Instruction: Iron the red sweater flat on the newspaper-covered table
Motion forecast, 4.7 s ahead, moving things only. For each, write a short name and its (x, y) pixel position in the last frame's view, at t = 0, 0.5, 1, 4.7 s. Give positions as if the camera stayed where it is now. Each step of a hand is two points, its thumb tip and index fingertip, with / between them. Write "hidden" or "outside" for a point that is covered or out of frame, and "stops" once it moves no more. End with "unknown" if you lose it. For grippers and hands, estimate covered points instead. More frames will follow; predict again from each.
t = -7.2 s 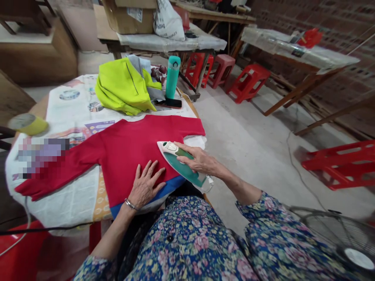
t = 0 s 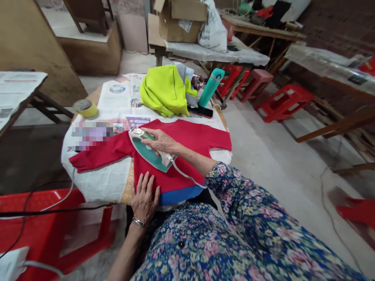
green and white iron: (150, 149) (132, 155) (117, 169) (167, 138)
left hand: (155, 186)/(154, 175) (156, 186)/(154, 175) (153, 185)/(153, 177) (170, 132)/(166, 133)
right hand: (138, 141)/(135, 130) (110, 149)/(106, 146) (96, 176)/(87, 172) (182, 154)/(176, 145)

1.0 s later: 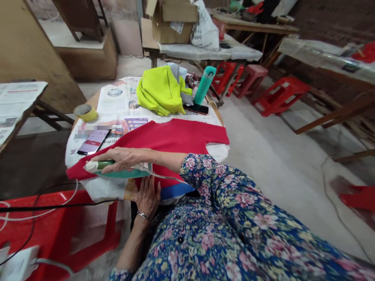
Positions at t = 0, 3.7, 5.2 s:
green and white iron: (119, 168) (165, 136) (151, 144)
left hand: (155, 183)/(154, 175) (168, 131)/(163, 131) (150, 133)/(151, 133)
right hand: (99, 174)/(91, 171) (181, 151)/(175, 143) (180, 151)/(176, 142)

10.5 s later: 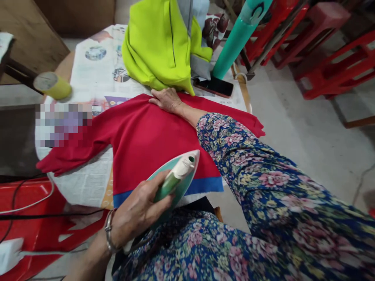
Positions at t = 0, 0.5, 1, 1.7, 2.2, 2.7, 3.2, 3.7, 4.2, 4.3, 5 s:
green and white iron: (169, 184) (126, 142) (141, 167) (159, 171) (160, 156) (147, 148) (179, 128) (190, 131) (151, 177) (154, 181) (230, 195)
left hand: (176, 192)/(178, 181) (131, 132)/(122, 141) (146, 165)/(136, 169) (170, 156)/(161, 162) (139, 165)/(137, 152) (147, 177)/(141, 162) (122, 119)/(109, 111) (122, 121)/(110, 110) (118, 140)/(117, 129) (118, 140)/(118, 128) (125, 142)/(123, 128)
right hand: (150, 100)/(153, 96) (147, 98)/(152, 95) (149, 101)/(150, 94) (164, 125)/(160, 122) (143, 156)/(154, 141) (133, 142)/(139, 138) (170, 123)/(176, 119) (182, 128)/(183, 122) (149, 182)/(145, 173) (152, 190)/(146, 180) (226, 190)/(228, 188)

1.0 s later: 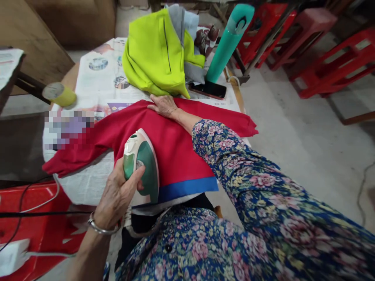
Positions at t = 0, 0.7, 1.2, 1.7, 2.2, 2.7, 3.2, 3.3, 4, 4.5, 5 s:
green and white iron: (141, 166) (157, 170) (158, 157) (146, 148) (176, 129) (185, 131) (150, 175) (153, 179) (226, 190) (207, 147) (238, 143)
left hand: (145, 164)/(136, 168) (167, 155)/(159, 162) (140, 165)/(138, 153) (147, 177)/(141, 163) (123, 123)/(110, 116) (122, 124)/(111, 115) (119, 143)/(118, 132) (120, 143)/(119, 132) (126, 145)/(124, 132) (183, 157)/(178, 140) (185, 162)/(185, 147)
right hand: (148, 106)/(149, 99) (162, 127)/(159, 125) (143, 157)/(153, 142) (133, 143)/(138, 140) (167, 125)/(172, 121) (178, 129)/(179, 123) (148, 180)/(145, 171) (152, 187)/(145, 178) (222, 186)/(224, 184) (199, 140)/(205, 141) (237, 127)/(245, 131)

